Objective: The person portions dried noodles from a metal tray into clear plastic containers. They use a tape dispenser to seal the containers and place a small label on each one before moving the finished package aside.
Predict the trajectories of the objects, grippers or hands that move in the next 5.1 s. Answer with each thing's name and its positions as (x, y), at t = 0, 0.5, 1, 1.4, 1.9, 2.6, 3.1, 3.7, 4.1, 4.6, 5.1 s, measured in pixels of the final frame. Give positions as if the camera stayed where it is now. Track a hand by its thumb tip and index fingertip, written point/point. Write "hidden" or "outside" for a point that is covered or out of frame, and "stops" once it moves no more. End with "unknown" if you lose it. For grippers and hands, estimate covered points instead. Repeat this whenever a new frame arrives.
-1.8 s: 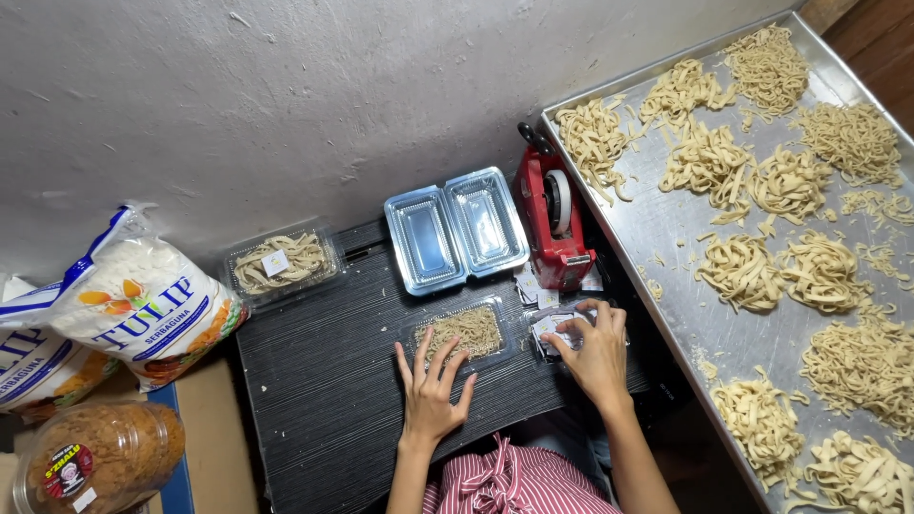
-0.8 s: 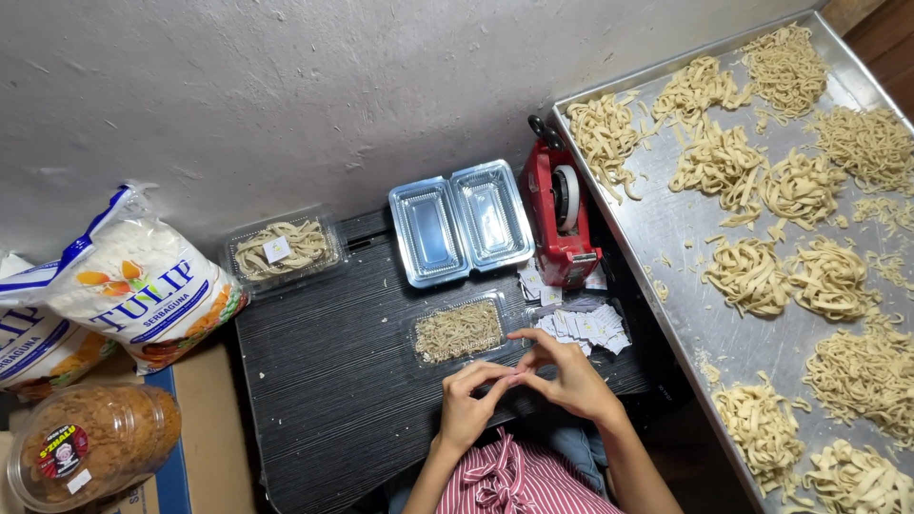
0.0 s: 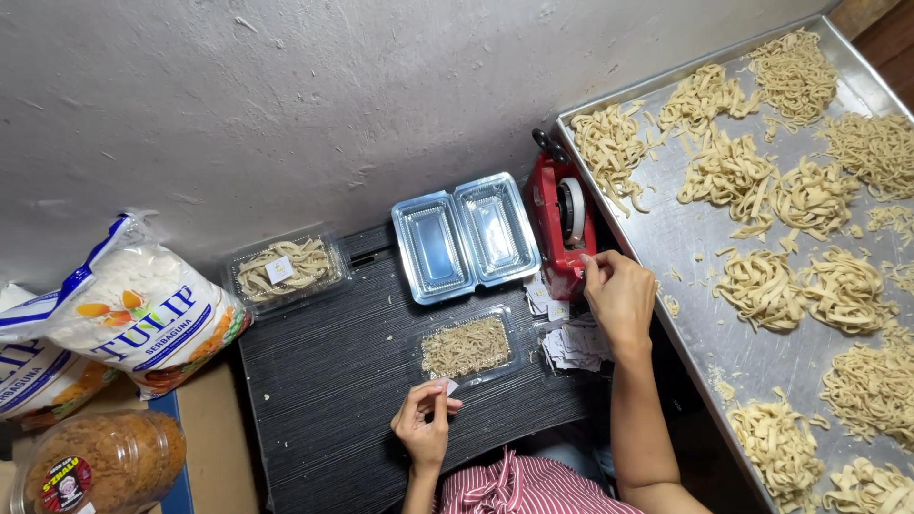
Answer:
small white paper label: (447, 385) (449, 385) (449, 383) (451, 384) (452, 383) (450, 383) (449, 384) (448, 386) (451, 383) (447, 381) (471, 389)
left hand: (445, 391)/(444, 388) (446, 389)/(443, 386) (448, 388)/(444, 385) (449, 389)/(445, 386) (450, 388)/(447, 383) (449, 388)/(446, 385) (447, 389)/(444, 384) (448, 394)/(442, 389) (449, 391)/(443, 387) (449, 388)/(433, 377) (464, 388)/(458, 380)
right hand: (587, 257)/(592, 264) (596, 259)/(612, 237) (594, 280)/(607, 280) (593, 283)/(586, 278) (590, 281)/(588, 286) (593, 284)/(588, 290) (588, 284)/(586, 290) (590, 285)/(588, 293) (593, 285)/(592, 295) (599, 289)/(594, 296) (483, 396)/(488, 406)

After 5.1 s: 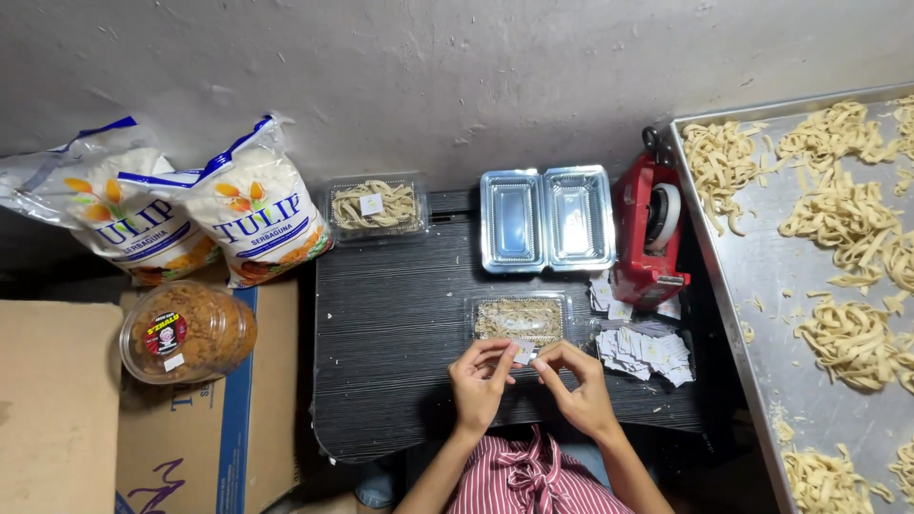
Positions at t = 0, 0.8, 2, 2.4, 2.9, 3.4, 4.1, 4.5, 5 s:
clear container of thin noodles: (520, 320) (520, 320) (516, 322) (517, 323) (518, 325) (457, 310) (372, 198) stops
small white paper label: (524, 354) (528, 360) (518, 324) (516, 325) (520, 324) (456, 313) (371, 191) stops
left hand: (517, 351)/(513, 344) (519, 370)/(526, 351) (525, 352)/(519, 333) (526, 352)/(519, 334) (498, 334)/(482, 312) (440, 330)/(416, 313) (390, 240)/(366, 207) (392, 238)/(364, 207) (487, 264)/(473, 247)
right hand: (535, 363)/(537, 374) (524, 374)/(528, 372) (524, 325)/(541, 289) (528, 327)/(533, 292) (544, 325)/(572, 293) (476, 318)/(499, 285) (397, 228)/(409, 179) (506, 277)/(500, 260) (514, 266)/(506, 262)

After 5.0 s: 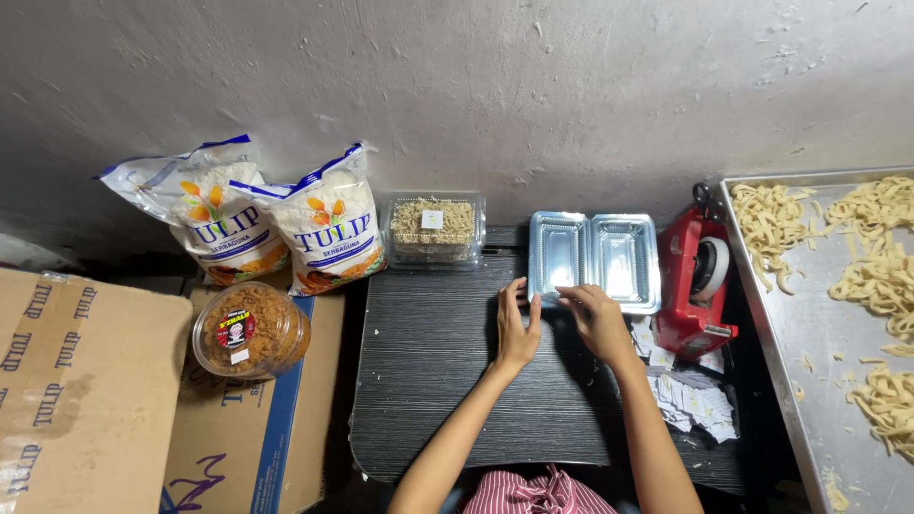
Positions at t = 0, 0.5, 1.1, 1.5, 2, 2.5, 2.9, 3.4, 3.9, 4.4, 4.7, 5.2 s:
empty clear clamshell container: hidden (654, 230) (576, 350) (573, 379) (564, 390) (500, 344) (504, 353) (508, 367) (537, 403) (566, 385) (583, 377) (597, 359)
empty clear clamshell container: (593, 261) (660, 224) (588, 329) (593, 339) (584, 342) (681, 282) (600, 261) stops
left hand: (537, 297)/(523, 279) (554, 309)/(551, 297) (603, 413)/(594, 353) (600, 419)/(585, 368) (559, 388)/(545, 353) (473, 358)/(434, 333) (459, 358)/(434, 334) (474, 396)/(464, 395) (493, 445)/(505, 395) (565, 409)/(574, 382) (591, 403)/(599, 366) (725, 437)/(744, 410)
right hand: (563, 302)/(556, 297) (669, 279)/(661, 274) (619, 364)/(611, 349) (607, 381)/(596, 370) (604, 380)/(596, 371) (693, 325)/(699, 317) (574, 310)/(574, 299) (562, 368)/(567, 350) (592, 376)/(553, 345) (770, 372)/(777, 360) outside outside

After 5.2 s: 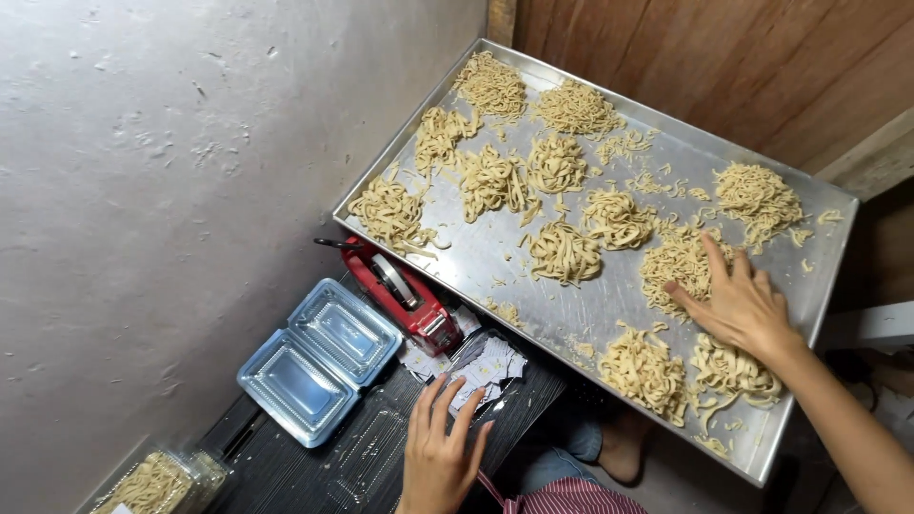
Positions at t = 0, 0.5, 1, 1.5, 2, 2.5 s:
clump of thin dried noodles: (685, 271) (683, 270) (685, 258) (732, 243) (619, 245) (507, 296)
left hand: (491, 422)/(480, 391) (521, 427)/(514, 405) (513, 437)/(505, 413) (507, 440)/(499, 416) (500, 446)/(492, 423) (483, 454)/(474, 432)
right hand: (665, 282)/(703, 227) (652, 278)/(678, 236) (673, 267)/(679, 244) (733, 232)/(724, 217) (614, 246)/(604, 238) (502, 292)/(492, 277)

